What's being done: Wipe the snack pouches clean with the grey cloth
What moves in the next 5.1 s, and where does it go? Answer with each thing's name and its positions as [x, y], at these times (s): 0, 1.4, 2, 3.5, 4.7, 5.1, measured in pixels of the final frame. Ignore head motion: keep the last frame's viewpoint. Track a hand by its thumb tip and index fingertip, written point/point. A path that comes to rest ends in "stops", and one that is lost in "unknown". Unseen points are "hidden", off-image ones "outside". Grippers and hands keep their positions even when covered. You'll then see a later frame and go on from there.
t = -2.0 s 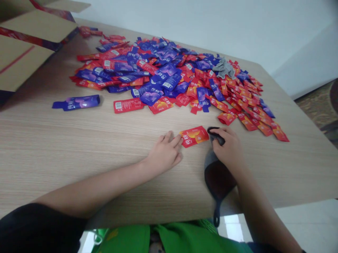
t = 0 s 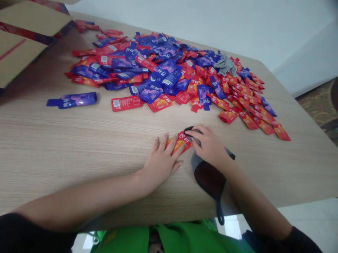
grey cloth with dark trim: [210, 172] [213, 171] [213, 177] [216, 175] [196, 171] [197, 170]
red snack pouch: [179, 144] [173, 151] [173, 150] [175, 151] hidden [176, 142]
left hand: [182, 162]/[185, 145] [168, 133]/[170, 132] [179, 163]/[181, 152] [168, 148]/[178, 142] [181, 170]/[175, 144] [181, 169]/[177, 144]
right hand: [195, 139]/[185, 132] [207, 135]/[199, 129] [193, 145]/[186, 143] [202, 138]/[197, 133] [176, 136]/[171, 130] [177, 139]/[172, 136]

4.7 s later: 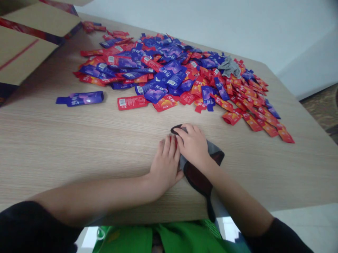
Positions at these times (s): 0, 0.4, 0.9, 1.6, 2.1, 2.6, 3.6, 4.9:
grey cloth with dark trim: [200, 170] [200, 170] [210, 176] [216, 179] [199, 176] [205, 178] [216, 175] [221, 180]
red snack pouch: hidden [180, 142] [189, 143] [191, 144] [179, 143] [183, 142] [190, 141] [191, 141]
left hand: [184, 169]/[179, 143] [184, 169]/[180, 144] [187, 167]/[182, 143] [187, 168]/[182, 144] [182, 171]/[181, 146] [183, 169]/[180, 146] [184, 170]/[184, 149] [184, 169]/[183, 149]
right hand: [180, 135]/[175, 130] [181, 138]/[176, 135] [198, 141]/[191, 135] [215, 141]/[210, 134] [182, 141]/[174, 137] [189, 143]/[182, 140] [212, 138]/[205, 133] [215, 143]/[207, 136]

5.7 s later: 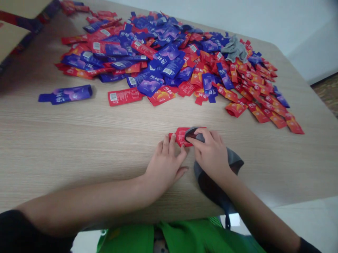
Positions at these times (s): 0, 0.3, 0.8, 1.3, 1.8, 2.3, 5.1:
grey cloth with dark trim: [215, 177] [226, 181] [220, 180] [221, 180] [233, 168] stops
red snack pouch: [184, 137] [190, 137] [190, 136] [189, 136] [191, 135] [190, 131] hidden
left hand: [184, 167]/[183, 148] [184, 167]/[182, 148] [186, 167]/[177, 139] [185, 165]/[176, 140] [184, 142]/[174, 139] [177, 131]/[179, 132] [162, 51]/[165, 50]
right hand: [195, 143]/[187, 140] [213, 144]/[204, 137] [209, 141]/[199, 134] [201, 147]/[192, 142] [224, 129]/[223, 120] [202, 130]/[196, 119] [200, 59]/[196, 62]

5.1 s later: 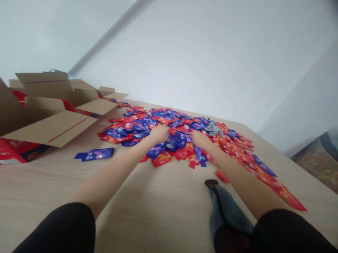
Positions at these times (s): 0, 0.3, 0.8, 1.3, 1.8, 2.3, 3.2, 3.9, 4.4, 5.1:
grey cloth with dark trim: [228, 218] [228, 218] [228, 218] [225, 230] [194, 238] [200, 244] [190, 238] outside [201, 248] outside
purple snack pouch: [180, 131] [177, 165] [180, 194] [179, 193] [165, 193] [171, 194] [173, 189] [176, 193] stops
left hand: [167, 132]/[169, 131] [168, 155]/[167, 152] [170, 212]/[173, 193] [173, 215]/[172, 193] [167, 214]/[167, 196] [164, 210]/[166, 196] [162, 215]/[166, 199] [162, 212]/[169, 197] [165, 221]/[168, 201] [162, 218]/[168, 202]
right hand: [191, 136]/[189, 137] [193, 169]/[183, 162] [205, 194]/[201, 174] [213, 183]/[207, 169] [168, 190]/[164, 183] [178, 191]/[171, 185] [166, 191]/[161, 184] [193, 199]/[187, 188] [189, 191]/[182, 180] [195, 198]/[188, 189]

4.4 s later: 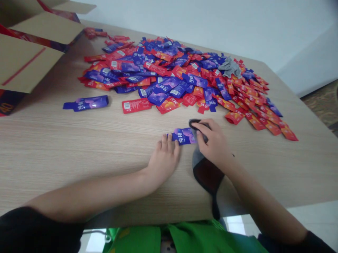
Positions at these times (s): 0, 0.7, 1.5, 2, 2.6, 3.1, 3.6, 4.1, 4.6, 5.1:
grey cloth with dark trim: [208, 169] [213, 173] [209, 173] [220, 173] [216, 177] [209, 167] [211, 167] [207, 168] [218, 171] [213, 173]
right hand: [199, 133]/[191, 124] [202, 138]/[195, 132] [189, 144]/[181, 140] [211, 136]/[206, 131] [197, 143]/[190, 140] [197, 131]/[189, 125] [194, 135]/[189, 127] [190, 135]/[180, 127] [206, 133]/[200, 125] [193, 140]/[185, 134]

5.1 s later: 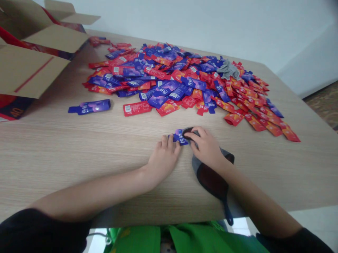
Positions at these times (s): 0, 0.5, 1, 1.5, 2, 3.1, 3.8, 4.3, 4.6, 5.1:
grey cloth with dark trim: [212, 174] [214, 170] [218, 173] [219, 182] [211, 170] [215, 168] [215, 170] stops
purple snack pouch: [182, 137] [186, 136] [187, 134] [181, 143] [184, 144] [183, 139] [182, 143] [186, 145] [186, 144] [185, 147]
left hand: [174, 153]/[178, 142] [175, 153]/[178, 141] [178, 151]/[175, 135] [183, 152]/[178, 131] [184, 159]/[184, 141] [179, 147]/[183, 138] [186, 153]/[184, 139] [186, 155]/[187, 142] stops
right hand: [192, 141]/[184, 136] [201, 133]/[193, 127] [208, 137]/[202, 132] [202, 150]/[191, 145] [192, 135]/[188, 134] [204, 130]/[199, 127] [194, 140]/[187, 138] [196, 137]/[189, 135] [196, 136]/[189, 133] [195, 138]/[187, 135]

